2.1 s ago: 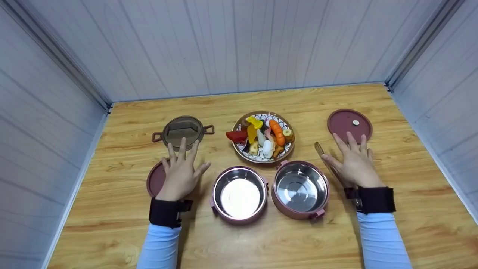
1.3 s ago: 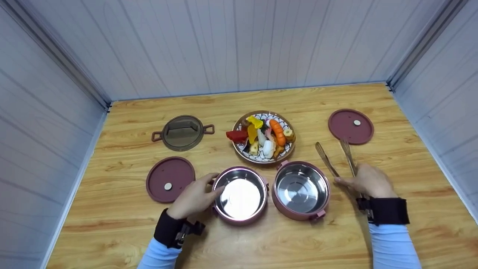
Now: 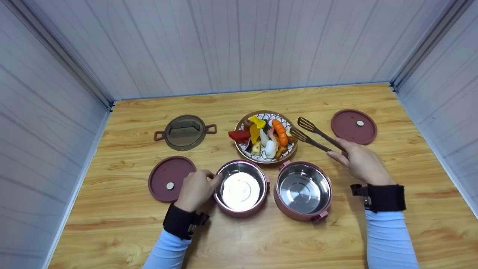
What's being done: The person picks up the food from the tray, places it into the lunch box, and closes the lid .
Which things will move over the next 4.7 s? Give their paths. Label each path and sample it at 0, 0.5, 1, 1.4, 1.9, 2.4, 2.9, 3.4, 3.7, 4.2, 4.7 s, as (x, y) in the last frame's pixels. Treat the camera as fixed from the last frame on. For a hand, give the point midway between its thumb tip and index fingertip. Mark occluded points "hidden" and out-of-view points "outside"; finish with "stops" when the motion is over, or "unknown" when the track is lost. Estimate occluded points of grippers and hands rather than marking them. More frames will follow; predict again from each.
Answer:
metal tongs: (319, 139) (315, 147) (313, 147) (316, 145) (287, 163) (264, 174) (264, 168) (301, 121) (310, 127) (305, 140) (306, 142)
spotted yellow potato chunk: (291, 134) (291, 134) (293, 138) (296, 134) (262, 159) (243, 178) (231, 181) stops
right hand: (328, 144) (323, 152) (322, 151) (325, 149) (297, 164) (271, 172) (274, 165) (308, 123) (317, 132) (310, 146) (315, 151)

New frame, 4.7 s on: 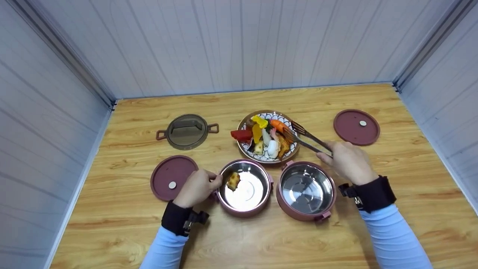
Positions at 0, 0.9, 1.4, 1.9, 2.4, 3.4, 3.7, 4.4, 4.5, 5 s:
metal tongs: (309, 142) (311, 142) (317, 138) (311, 141) (295, 161) (276, 182) (293, 161) (309, 144) (305, 146) (301, 152)
orange sausage: (282, 129) (282, 129) (288, 123) (279, 127) (256, 153) (244, 193) stops
right hand: (318, 151) (320, 147) (325, 148) (323, 150) (309, 166) (289, 180) (304, 166) (319, 149) (316, 151) (310, 158)

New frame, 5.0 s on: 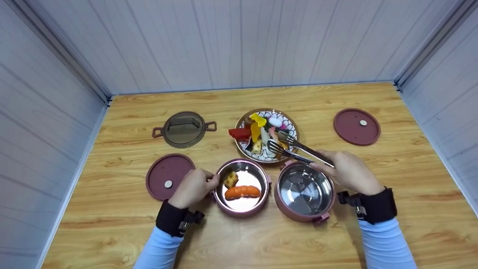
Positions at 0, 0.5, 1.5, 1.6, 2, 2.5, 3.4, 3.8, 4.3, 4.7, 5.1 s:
metal tongs: (300, 152) (299, 151) (301, 147) (302, 146) (302, 145) (302, 143) (302, 145) (302, 145) (298, 147) (283, 168) (278, 179)
shrimp sushi with white rice: (273, 146) (273, 146) (278, 140) (279, 139) (278, 139) (279, 138) (279, 138) (278, 137) (266, 137) (249, 163) (246, 174)
right hand: (310, 158) (310, 157) (313, 152) (314, 151) (311, 150) (311, 148) (311, 150) (312, 149) (310, 151) (296, 171) (288, 182)

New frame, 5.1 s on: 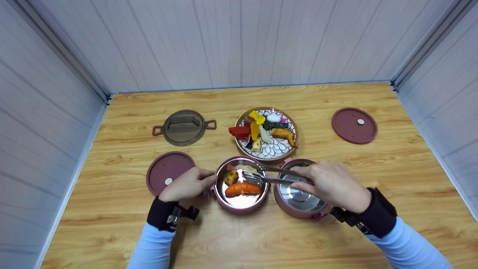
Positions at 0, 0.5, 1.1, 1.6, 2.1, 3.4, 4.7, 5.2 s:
metal tongs: (278, 176) (275, 171) (304, 143) (306, 141) (304, 141) (303, 140) (269, 186) (271, 181)
golden chicken wing: (285, 134) (285, 134) (285, 134) (285, 134) (285, 134) (282, 135) (244, 189) (246, 190)
left hand: (217, 177) (217, 171) (219, 165) stops
right hand: (288, 179) (287, 174) (313, 148) (315, 147) (314, 147) (313, 143) (283, 185) (283, 181)

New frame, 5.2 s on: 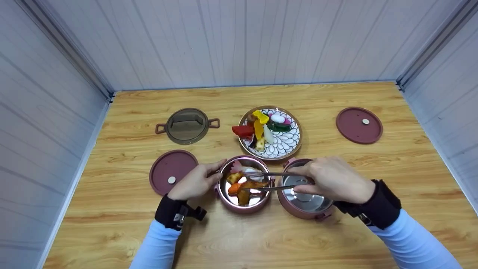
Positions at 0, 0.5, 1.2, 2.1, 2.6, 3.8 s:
metal tongs: (275, 182) (273, 183) (277, 178) (283, 170) (301, 137) (264, 126)
right hand: (288, 181) (285, 181) (291, 173) (294, 167) (313, 141) (272, 124)

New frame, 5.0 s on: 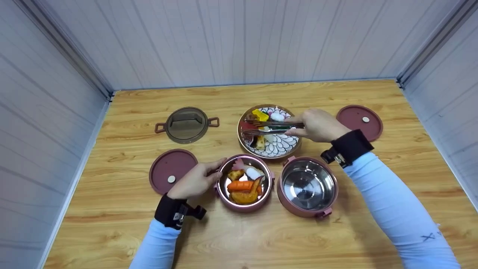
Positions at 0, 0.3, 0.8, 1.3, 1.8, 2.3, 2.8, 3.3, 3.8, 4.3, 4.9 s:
metal tongs: (273, 128) (277, 129) (296, 150) (276, 174) (265, 178) (288, 157) (320, 133) (309, 140) (303, 141) (282, 136) (289, 131)
red meat slice: (250, 128) (255, 129) (266, 144) (249, 169) (243, 177) stops
right hand: (281, 128) (287, 129) (308, 153) (293, 175) (281, 179) (298, 162) (334, 142) (321, 146) (317, 147) (295, 138) (297, 133)

